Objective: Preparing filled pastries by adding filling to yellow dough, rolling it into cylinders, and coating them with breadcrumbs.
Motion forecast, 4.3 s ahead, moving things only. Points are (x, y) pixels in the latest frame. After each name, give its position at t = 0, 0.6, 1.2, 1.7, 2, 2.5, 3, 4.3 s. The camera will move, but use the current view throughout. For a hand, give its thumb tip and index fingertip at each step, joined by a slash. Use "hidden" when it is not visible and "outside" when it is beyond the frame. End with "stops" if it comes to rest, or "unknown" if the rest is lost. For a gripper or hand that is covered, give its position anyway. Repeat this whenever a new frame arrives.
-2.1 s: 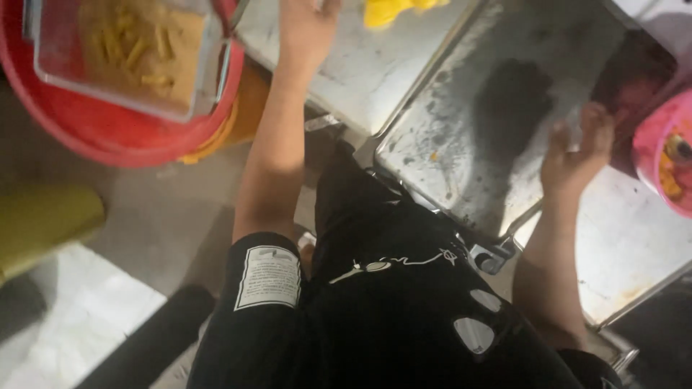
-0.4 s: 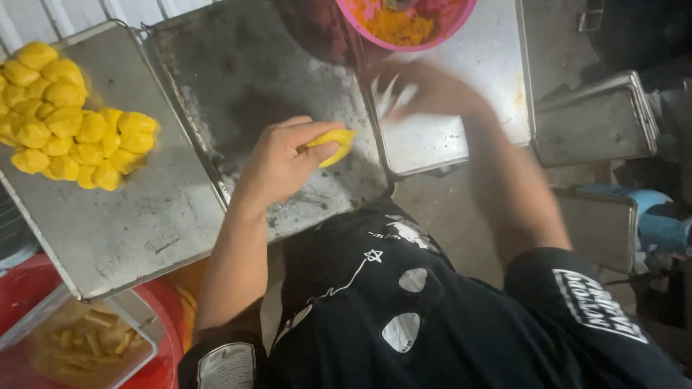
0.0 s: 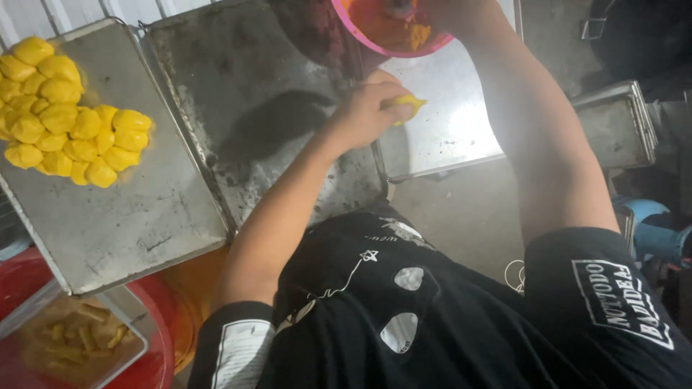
metal spoon: hidden hidden (408, 41) (431, 21) (403, 45) (381, 71) outside (421, 30)
yellow dough piece: (407, 106) (421, 79) (418, 79) (369, 82) (388, 64) (360, 70) (335, 91) hidden
left hand: (409, 112)/(410, 98) (423, 85)/(426, 77) (411, 84)/(414, 78) (370, 73)/(376, 70) (363, 60)/(376, 50) (335, 68)/(352, 61) (301, 84)/(315, 67) unknown

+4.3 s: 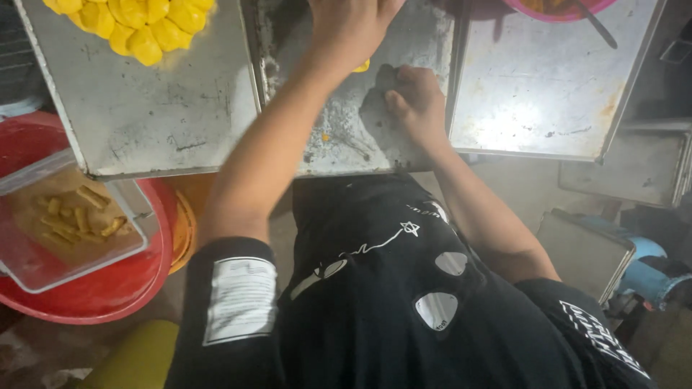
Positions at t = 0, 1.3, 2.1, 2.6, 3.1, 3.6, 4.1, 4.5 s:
yellow dough piece: hidden (350, 43) (348, 55) (352, 62) (357, 60) (357, 74) (368, 112) (361, 30)

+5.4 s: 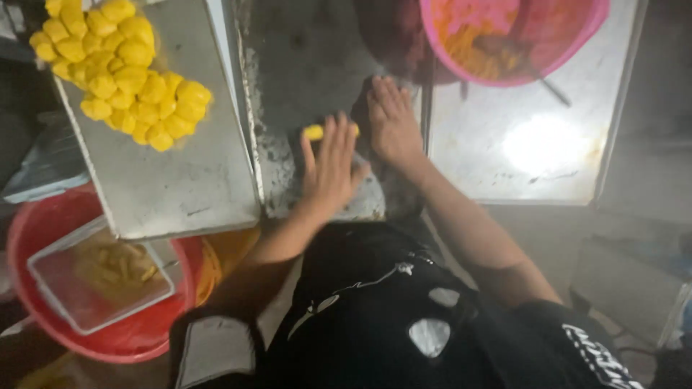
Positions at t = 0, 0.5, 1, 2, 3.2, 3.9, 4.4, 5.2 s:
metal spoon: (527, 68) (527, 68) (527, 68) (527, 68) (527, 68) (527, 68) (496, 76) (485, 68)
yellow dough piece: hidden hidden hidden hidden hidden (330, 166) (442, 152) (466, 121)
right hand: (374, 118)/(372, 93) (370, 120)/(365, 97) (374, 120)/(368, 101) (379, 146)/(373, 130) (378, 138)/(373, 121) (338, 155)/(334, 148) (525, 100)/(522, 81) (523, 84)/(513, 82)

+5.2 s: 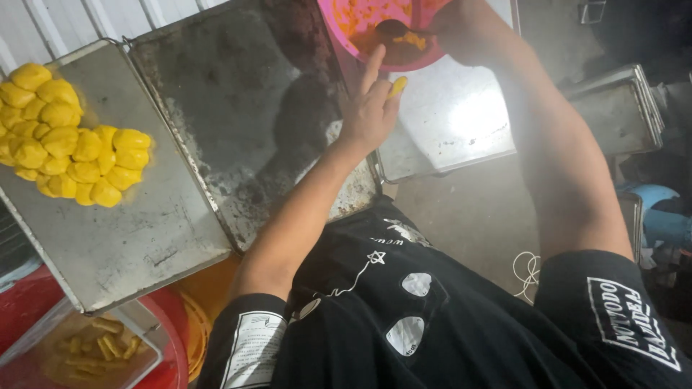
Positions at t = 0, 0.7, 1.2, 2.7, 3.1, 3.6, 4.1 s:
metal spoon: (404, 31) (394, 20) (414, 41) hidden outside stops
yellow dough piece: (398, 86) (403, 86) (355, 77) (304, 106) (300, 131) (296, 148) (289, 155)
left hand: (395, 96)/(386, 97) (400, 95)/(394, 91) (341, 69)/(347, 59) (297, 113)/(302, 87) (285, 145)/(290, 99) (289, 191)/(279, 113) (297, 177)/(290, 140)
right hand: (444, 38)/(435, 39) (438, 33)/(426, 29) (459, 81)/(444, 74) (386, 87)/(388, 3) (327, 171)/(297, 87) (321, 175)/(297, 119) (306, 170)/(299, 137)

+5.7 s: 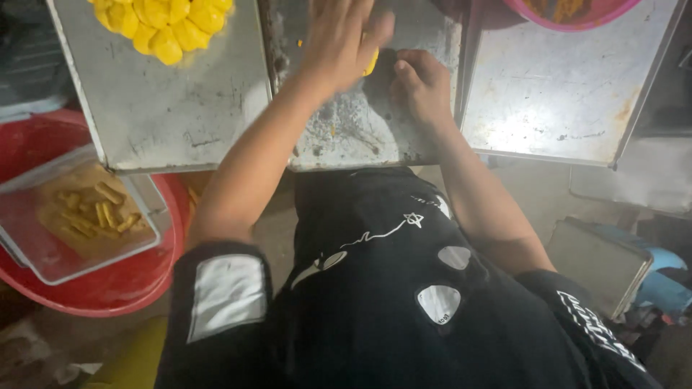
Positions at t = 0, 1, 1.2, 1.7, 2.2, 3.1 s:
yellow dough piece: (370, 62) (350, 50) (361, 50) (361, 57) (364, 64) (365, 74)
left hand: (391, 26)/(380, 5) (381, 115)/(374, 72) (359, 100)/(353, 73) (361, 115)/(359, 104) (345, 64)/(351, 44) (356, 82)/(358, 62)
right hand: (400, 64)/(398, 59) (316, 2)/outside (388, 73)/(381, 53) (381, 121)/(371, 109) (380, 57)/(368, 42) (368, 88)/(368, 66)

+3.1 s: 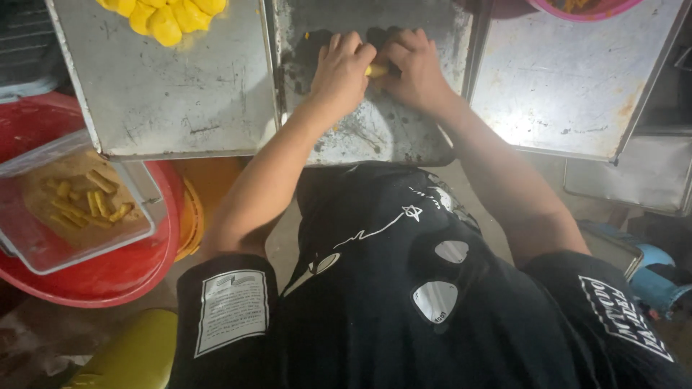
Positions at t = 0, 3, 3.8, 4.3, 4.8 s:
yellow dough piece: (376, 70) hidden (342, 95) (165, 202) hidden
right hand: (379, 86)/(380, 62) (409, 47)/(418, 14) (406, 61)/(404, 36) (416, 95)/(419, 74) (412, 102)/(413, 77)

